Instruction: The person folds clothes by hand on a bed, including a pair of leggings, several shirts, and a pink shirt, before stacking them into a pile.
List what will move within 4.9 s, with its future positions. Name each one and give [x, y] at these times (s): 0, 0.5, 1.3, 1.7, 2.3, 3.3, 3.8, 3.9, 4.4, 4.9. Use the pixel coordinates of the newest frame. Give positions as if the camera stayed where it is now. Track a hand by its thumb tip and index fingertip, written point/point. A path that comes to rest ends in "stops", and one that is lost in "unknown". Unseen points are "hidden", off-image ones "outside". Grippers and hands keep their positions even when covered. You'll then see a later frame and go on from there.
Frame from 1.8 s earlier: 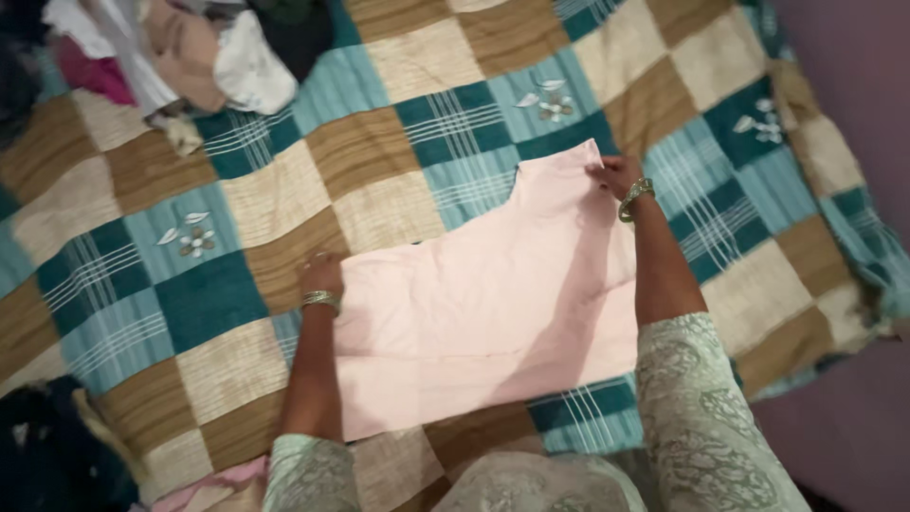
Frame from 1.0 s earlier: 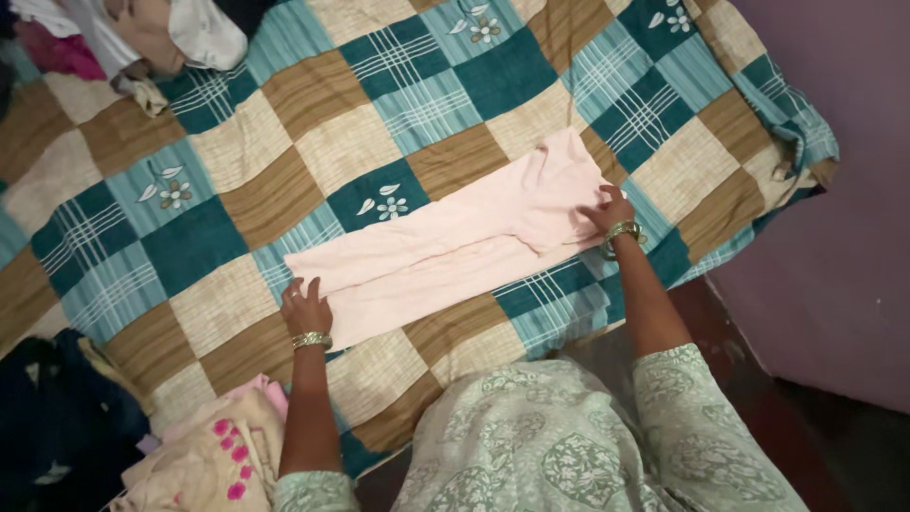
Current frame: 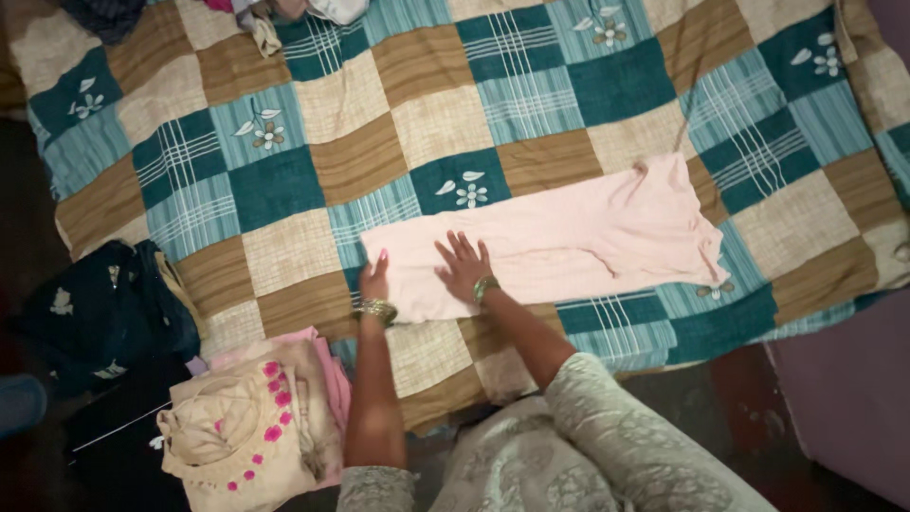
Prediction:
pale pink T-shirt: [547, 245] [589, 229] [629, 219] [652, 220] [590, 199] [502, 309] [425, 379] [413, 380] [210, 346] [52, 312]
left hand: [387, 245]/[387, 261] [491, 236]/[480, 229] [569, 219]/[558, 197] [610, 218]/[580, 200] [601, 207]/[586, 178] [462, 310]/[463, 297] [405, 395]/[393, 370] [394, 395]/[381, 371] [209, 352]/[202, 329] [54, 351]/outside
right hand: [440, 271]/[441, 244] [563, 217]/[539, 223] [581, 215]/[561, 206] [699, 288]/[673, 284] [609, 210]/[599, 202] [544, 304]/[536, 290] [464, 347]/[455, 337] [452, 352]/[441, 339] [249, 320]/[243, 295] [147, 289]/[154, 267]

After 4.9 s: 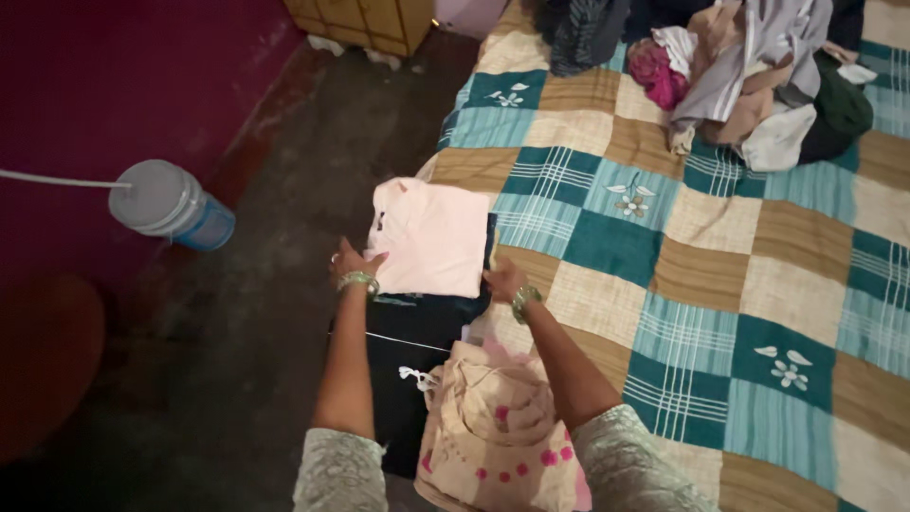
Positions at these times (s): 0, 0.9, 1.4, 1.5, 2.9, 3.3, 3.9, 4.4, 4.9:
pale pink T-shirt: [429, 239] [384, 256] stops
peach button-up shirt: [744, 105] [744, 105] [744, 105] [744, 105] [806, 411] outside outside outside outside
small cream garment: [681, 141] [681, 141] [681, 141] [681, 141] [726, 421] [688, 314] [636, 217] stops
left hand: [389, 260]/[348, 238] [643, 408]/[613, 358] [692, 379]/[661, 328] [703, 309]/[684, 262] [698, 432]/[704, 450] [709, 264]/[692, 267] [795, 461]/[775, 448] [802, 382]/[817, 370] [701, 459]/[696, 443]
right hand: [484, 274]/[495, 263] outside [821, 400]/[823, 353] [762, 382]/[797, 367] outside/[751, 493] outside outside outside outside

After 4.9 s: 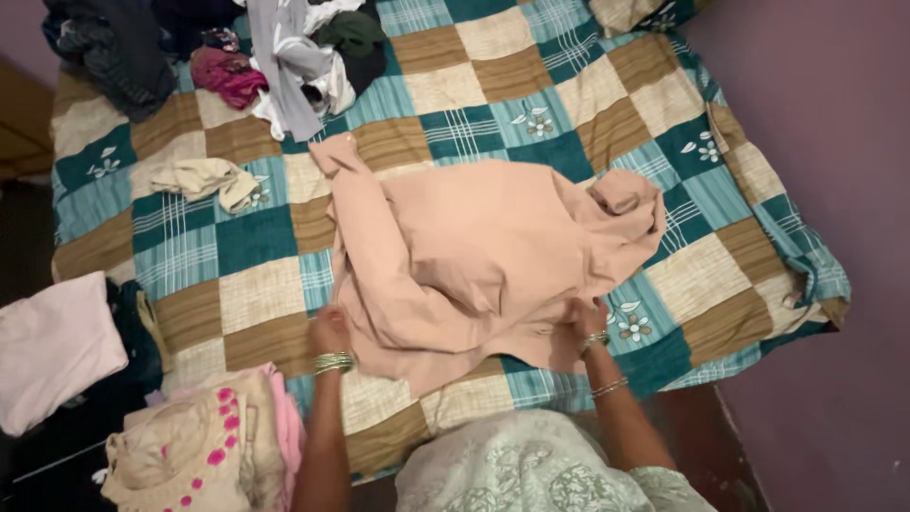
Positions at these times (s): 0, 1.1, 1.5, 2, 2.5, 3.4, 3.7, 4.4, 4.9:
peach button-up shirt: [476, 263] [571, 155] [477, 270] [479, 258] [470, 253] [456, 271] [448, 275] [471, 315] [476, 293]
left hand: [344, 311]/[339, 303] [404, 42]/[404, 39] [318, 298]/[315, 314] [313, 302]/[296, 289] [363, 287]/[332, 279] [377, 353]/[378, 357] [359, 346]/[358, 367] [370, 315]/[336, 303] [414, 236]/[383, 213]
right hand: [567, 288]/[567, 291] [556, 165]/[537, 87] [521, 316]/[521, 299] [584, 215]/[601, 200] [506, 328]/[519, 308] [558, 245]/[568, 228] [544, 240]/[560, 238] [618, 296]/[635, 298] [563, 229]/[578, 233]

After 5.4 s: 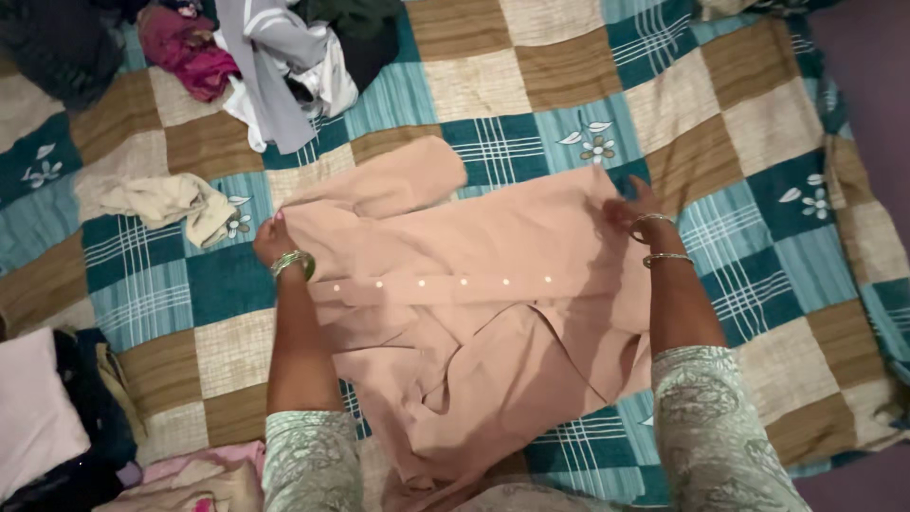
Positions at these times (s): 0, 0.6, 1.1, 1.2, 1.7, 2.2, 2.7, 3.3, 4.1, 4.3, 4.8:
peach button-up shirt: [469, 306] [460, 303] [477, 307] [476, 302] [478, 326] [466, 323] [462, 334] [458, 338] [427, 345] [435, 346] [435, 344]
left hand: [285, 205]/[286, 214] [357, 282]/[326, 263] [400, 377]/[372, 332] [394, 372]/[375, 330] [359, 375]/[347, 364] [369, 406]/[315, 415] outside [354, 384]/[337, 367] [223, 372]/[207, 375] [268, 398]/[257, 397] [298, 446]/[301, 463]
right hand: [606, 200]/[623, 184] [584, 142]/[597, 133] [585, 389]/[588, 358] [601, 376]/[599, 353] [624, 247]/[642, 233] [628, 354]/[647, 348] [665, 409]/[674, 413] [585, 325]/[599, 305] [609, 309]/[625, 299] [606, 351]/[644, 341] [612, 386]/[630, 383]

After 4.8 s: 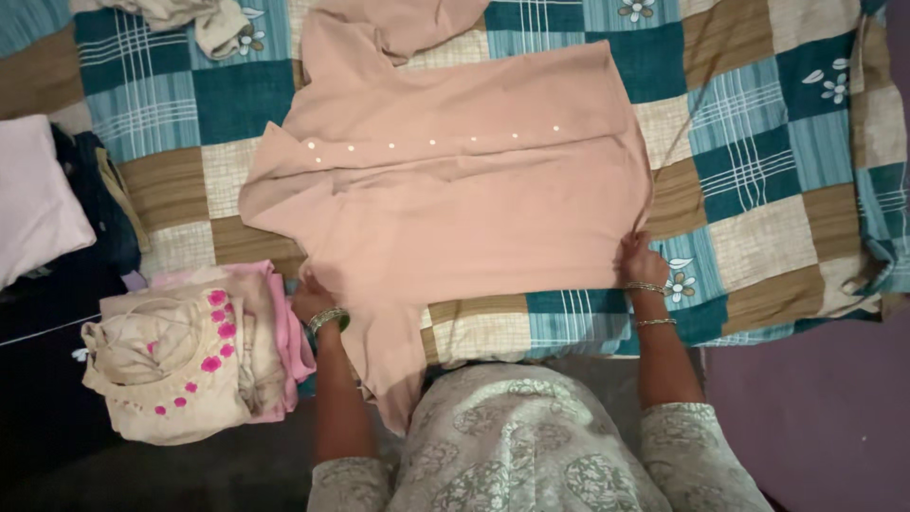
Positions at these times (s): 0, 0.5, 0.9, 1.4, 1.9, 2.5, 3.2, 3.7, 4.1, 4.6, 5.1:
peach button-up shirt: [455, 178] [453, 177] [457, 178] [468, 187] [473, 189] [474, 204] [471, 176] [465, 177] [458, 179] [465, 180] [467, 171]
left hand: [313, 260]/[315, 280] [344, 254]/[313, 248] [382, 194]/[365, 168] [315, 162]/[319, 151] [338, 133]/[315, 123] [347, 104]/[322, 116] [387, 169]/[359, 107] [250, 167]/[238, 174] [357, 239]/[341, 211] [385, 352]/[374, 344] [319, 222]/[331, 214]
right hand: [623, 236]/[641, 236] [613, 222]/[628, 213] [552, 189]/[558, 168] [597, 133]/[598, 120] [620, 123]/[628, 115] [605, 40]/[618, 42] [501, 124]/[492, 98] [565, 188]/[567, 159] [539, 249]/[549, 220] [610, 266]/[648, 261] [640, 202]/[628, 204]

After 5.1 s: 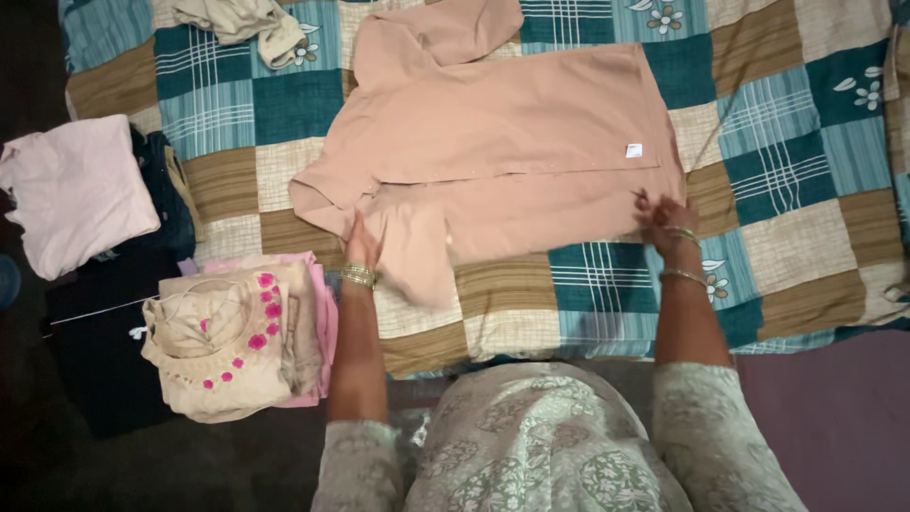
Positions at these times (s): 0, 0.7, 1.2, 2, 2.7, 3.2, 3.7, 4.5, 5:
peach button-up shirt: [498, 164] [493, 159] [490, 161] [472, 158] [485, 155] [472, 156] [486, 152] [484, 149] [486, 142]
left hand: [358, 212]/[369, 207] [418, 238]/[402, 220] [433, 227]/[434, 226] [356, 215]/[351, 217] [360, 223]/[355, 224] [364, 225]/[354, 227] [366, 230]/[359, 227] [379, 237]/[380, 231] [368, 226]/[365, 208]
right hand: [670, 192]/[658, 194] [432, 247]/[443, 222] [451, 213]/[467, 223] [494, 63]/[496, 64] [555, 226]/[570, 175] [620, 123]/[618, 128] [651, 150]/[642, 149] [623, 167]/[646, 170] [637, 159]/[655, 159]

